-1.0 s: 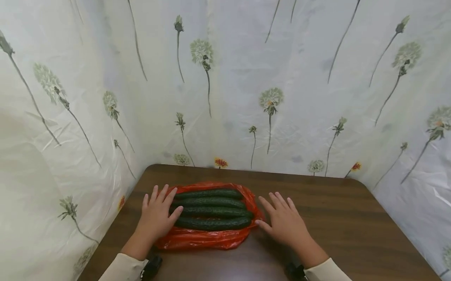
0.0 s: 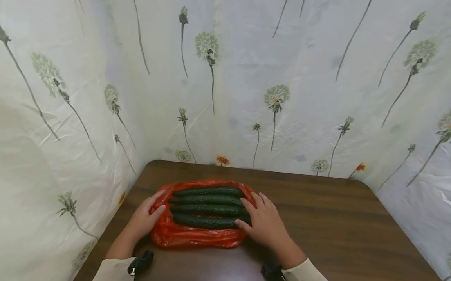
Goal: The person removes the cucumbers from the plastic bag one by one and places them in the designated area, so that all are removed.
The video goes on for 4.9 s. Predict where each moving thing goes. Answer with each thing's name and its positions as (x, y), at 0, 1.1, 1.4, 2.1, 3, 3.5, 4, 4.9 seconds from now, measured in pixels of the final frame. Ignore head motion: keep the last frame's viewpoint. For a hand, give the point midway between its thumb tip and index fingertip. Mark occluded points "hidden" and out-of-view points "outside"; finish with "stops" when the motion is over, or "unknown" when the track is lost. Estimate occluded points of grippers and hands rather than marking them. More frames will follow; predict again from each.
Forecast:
right hand: (246, 207) (225, 213) (222, 216) (221, 219) (221, 221) (221, 221) (221, 221) (225, 217)

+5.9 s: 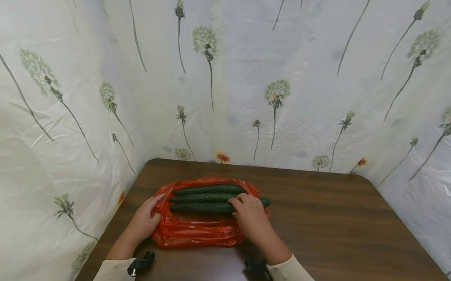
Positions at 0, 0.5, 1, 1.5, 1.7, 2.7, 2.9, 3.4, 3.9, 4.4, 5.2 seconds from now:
green cucumber: (225, 208) (233, 202) (248, 199) (267, 198) (275, 199) (303, 200) (308, 203) (315, 206) (316, 209) stops
right hand: (238, 206) (246, 201) (260, 197) (277, 197) (285, 197) (311, 198) (315, 199) (321, 202) (323, 205) (317, 203) (301, 194)

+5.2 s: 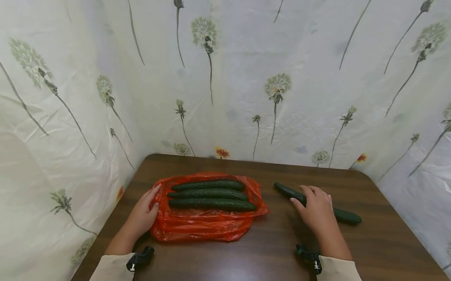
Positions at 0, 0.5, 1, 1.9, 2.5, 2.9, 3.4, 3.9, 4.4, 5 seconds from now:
right hand: (301, 190) (277, 188) (249, 189) (226, 194) (219, 199) (220, 200) (222, 201) (223, 199) (225, 199) (227, 196)

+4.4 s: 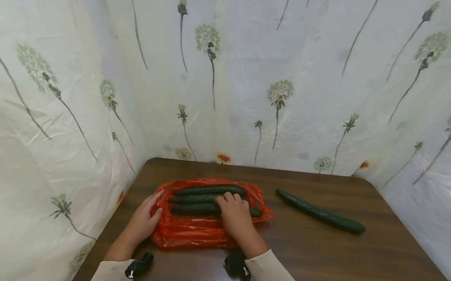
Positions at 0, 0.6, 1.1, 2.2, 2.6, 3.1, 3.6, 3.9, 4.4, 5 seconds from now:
green cucumber: (215, 208) (214, 204) (218, 200) (243, 202) (255, 204) (272, 209) (287, 213) (293, 216) (303, 220) (315, 221)
right hand: (226, 205) (228, 202) (233, 199) (256, 202) (268, 204) (281, 209) (294, 212) (300, 215) (311, 218) (321, 219)

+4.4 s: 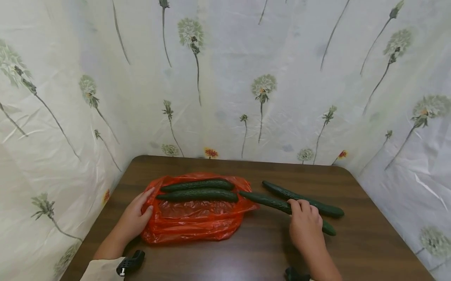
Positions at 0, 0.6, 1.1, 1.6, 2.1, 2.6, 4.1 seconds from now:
green cucumber: (288, 208) (299, 209) (302, 210) (308, 210) stops
right hand: (295, 206) (305, 207) (309, 207) (313, 207) (314, 209) (315, 209) (249, 193)

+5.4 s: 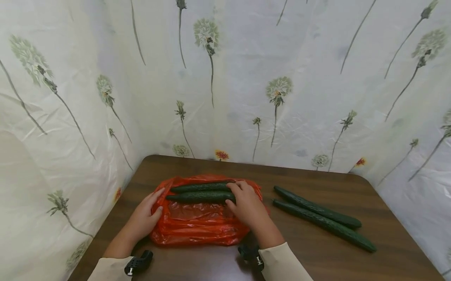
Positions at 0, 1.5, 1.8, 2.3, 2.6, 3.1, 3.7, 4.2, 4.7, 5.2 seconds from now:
right hand: (234, 191) (213, 190) (213, 192) (215, 192) (215, 193) (216, 194) (218, 195) (220, 198) stops

